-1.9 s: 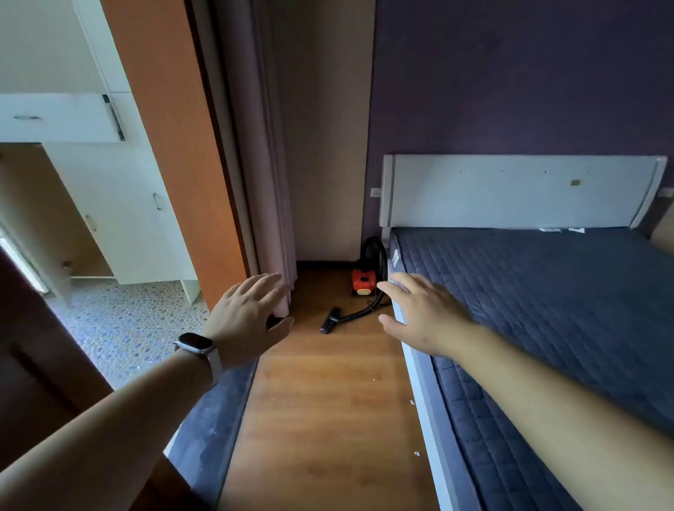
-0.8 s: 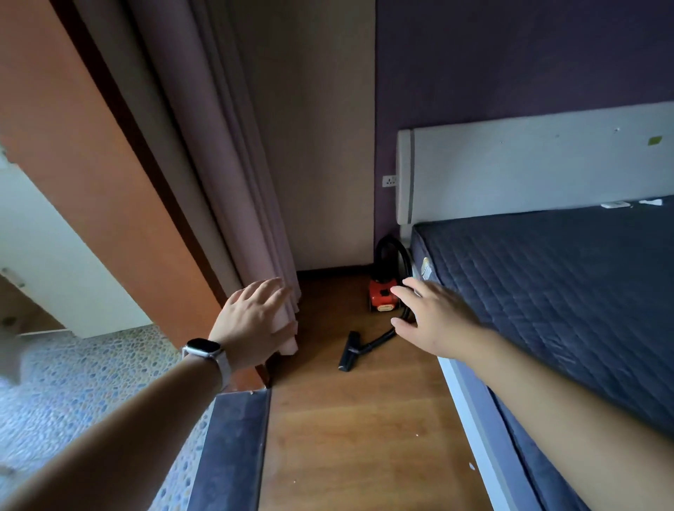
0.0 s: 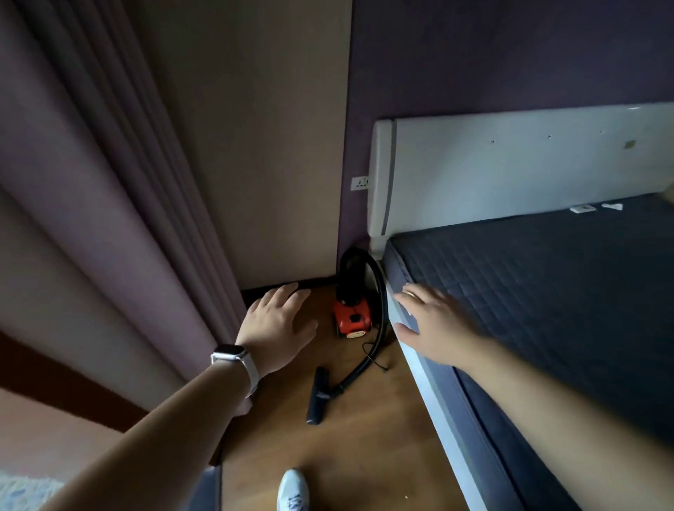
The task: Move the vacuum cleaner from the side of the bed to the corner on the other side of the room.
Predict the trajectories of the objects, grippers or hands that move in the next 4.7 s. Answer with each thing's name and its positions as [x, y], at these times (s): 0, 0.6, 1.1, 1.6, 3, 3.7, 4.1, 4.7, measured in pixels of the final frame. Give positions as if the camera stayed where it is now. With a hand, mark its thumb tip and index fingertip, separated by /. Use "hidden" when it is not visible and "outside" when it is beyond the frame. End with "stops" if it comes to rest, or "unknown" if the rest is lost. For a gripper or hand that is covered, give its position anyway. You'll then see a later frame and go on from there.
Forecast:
left hand: [314, 323]/[304, 290] [341, 252]/[337, 236] [359, 245]/[352, 247] [351, 286]/[351, 281] [354, 283]/[350, 288] [353, 281]/[351, 282] [355, 289]/[355, 293] [346, 282]/[346, 284]
right hand: [396, 323]/[397, 295] [389, 265]/[392, 261] [389, 259]/[393, 258] [376, 291]/[383, 285] [372, 286]/[375, 290] [368, 297]/[373, 298] [368, 303]/[376, 299] [370, 294]/[375, 294]

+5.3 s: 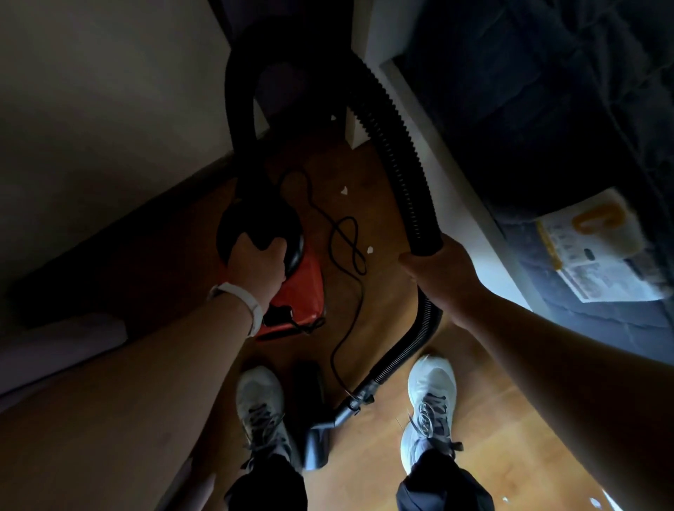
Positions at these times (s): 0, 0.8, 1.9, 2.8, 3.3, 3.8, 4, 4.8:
red vacuum cleaner with black hose: [277, 273] [271, 265] [297, 264] [273, 275] [275, 279] [276, 281] [269, 291] hidden
black power cord with plug: [350, 248] [350, 248] [362, 243] [350, 264] [308, 239] [317, 250] [312, 252] hidden
left hand: [276, 234]/[270, 233] [332, 245]/[314, 226] [378, 244]/[355, 242] [347, 283]/[346, 277] [263, 244]/[250, 241] [284, 248]/[261, 243] [275, 250]/[256, 247] unknown
right hand: [397, 259]/[415, 247] [389, 254]/[395, 235] [404, 254]/[407, 249] [393, 254]/[402, 241] [340, 262]/[361, 261] [353, 265]/[369, 251] [360, 265]/[372, 261] unknown

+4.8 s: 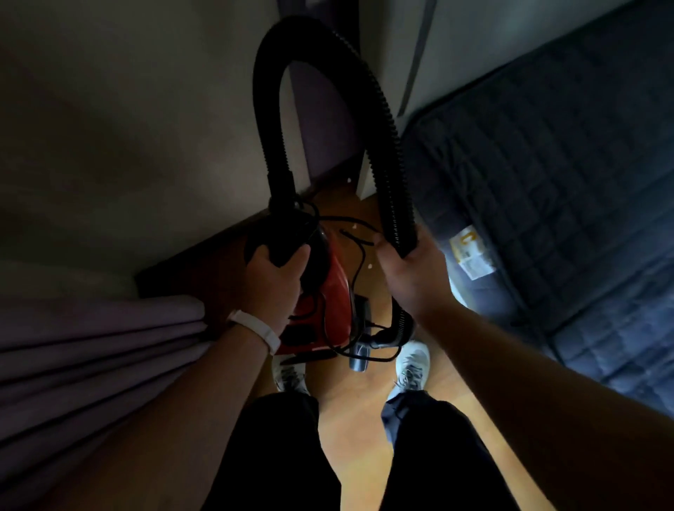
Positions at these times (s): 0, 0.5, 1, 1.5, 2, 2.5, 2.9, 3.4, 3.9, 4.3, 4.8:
red vacuum cleaner with black hose: [304, 293] [230, 236] hidden hidden hidden hidden hidden hidden hidden hidden hidden
black power cord with plug: [351, 250] [420, 64] hidden hidden hidden hidden hidden hidden hidden hidden hidden
left hand: [305, 243]/[295, 249] outside/[277, 38] unknown
right hand: [376, 234]/[392, 244] outside unknown

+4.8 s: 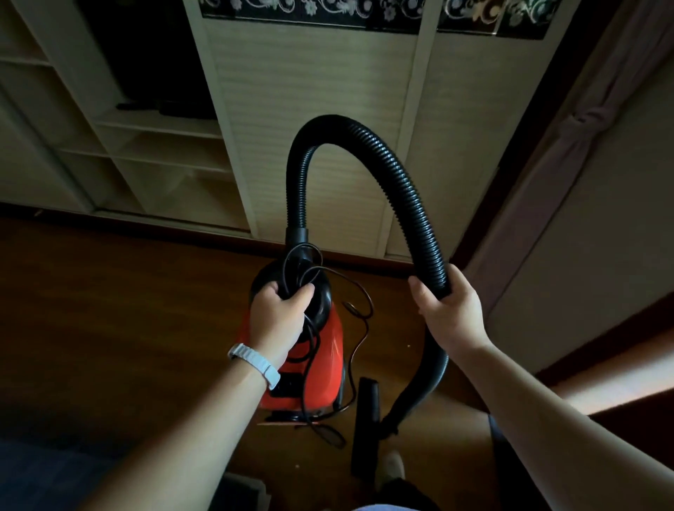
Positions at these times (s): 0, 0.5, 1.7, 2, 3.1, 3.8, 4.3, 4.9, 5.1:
red vacuum cleaner with black hose: [300, 346] [302, 248] [156, 169] [133, 163] outside outside outside outside outside
black power cord with plug: [355, 311] [333, 222] [180, 149] [154, 149] [2, 132] outside outside outside outside
left hand: [308, 284]/[300, 298] [292, 208]/[292, 220] [139, 144]/[140, 151] [117, 142]/[119, 153] outside outside outside outside outside
right hand: [411, 281]/[424, 288] [360, 187]/[364, 186] [190, 120]/[198, 121] [161, 116]/[168, 114] outside outside outside outside outside

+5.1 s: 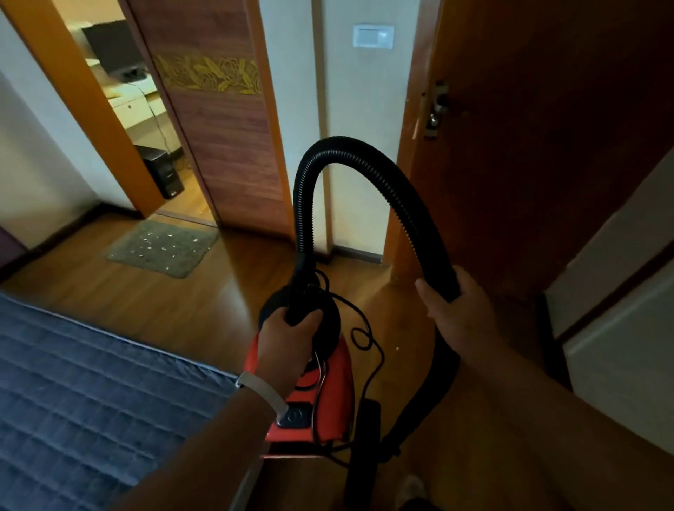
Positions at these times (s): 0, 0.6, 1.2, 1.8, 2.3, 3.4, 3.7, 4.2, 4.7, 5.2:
red vacuum cleaner with black hose: [306, 375] [315, 242] [277, 203] [209, 173] [171, 154] outside outside outside outside outside
black power cord with plug: [362, 338] [339, 222] [293, 188] [227, 162] [183, 152] [9, 158] outside outside outside outside
left hand: [319, 309]/[313, 314] [302, 209]/[297, 216] [259, 182]/[260, 192] [196, 158]/[197, 164] [151, 148]/[153, 155] outside outside outside outside outside
right hand: [417, 281]/[424, 284] [360, 180]/[367, 180] [303, 147]/[308, 146] [233, 120]/[239, 124] [181, 113]/[188, 112] [17, 119]/[24, 120] outside outside outside outside

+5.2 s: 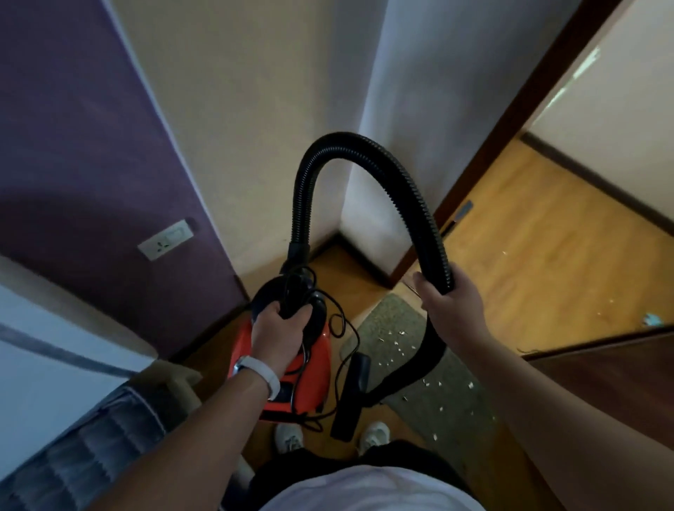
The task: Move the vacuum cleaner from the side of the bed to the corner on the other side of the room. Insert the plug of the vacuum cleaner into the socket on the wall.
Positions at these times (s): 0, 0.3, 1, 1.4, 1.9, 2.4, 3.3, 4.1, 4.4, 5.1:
red vacuum cleaner with black hose: [288, 353] [302, 325] [302, 304] [296, 307] [299, 300] [309, 305] [315, 301] [312, 292] stops
black power cord with plug: [338, 326] [353, 302] [343, 294] [322, 300] [317, 303] [324, 306] [322, 305] [309, 295] [329, 288] [346, 287]
left hand: [308, 302]/[304, 312] [323, 274]/[319, 282] [322, 274]/[316, 283] [308, 293]/[306, 294] [307, 298]/[307, 297] [315, 302]/[318, 299] [312, 301]/[309, 307] [310, 281]/[311, 284] [315, 269]/[323, 284] [298, 307]/[287, 318]
right hand: [416, 277]/[424, 268] [423, 263]/[432, 258] [385, 277]/[390, 281] [358, 287]/[361, 294] [361, 291]/[364, 297] [370, 306]/[374, 314] [361, 319]/[366, 321] [311, 308]/[311, 306] [330, 299]/[327, 297] [346, 290]/[344, 290]

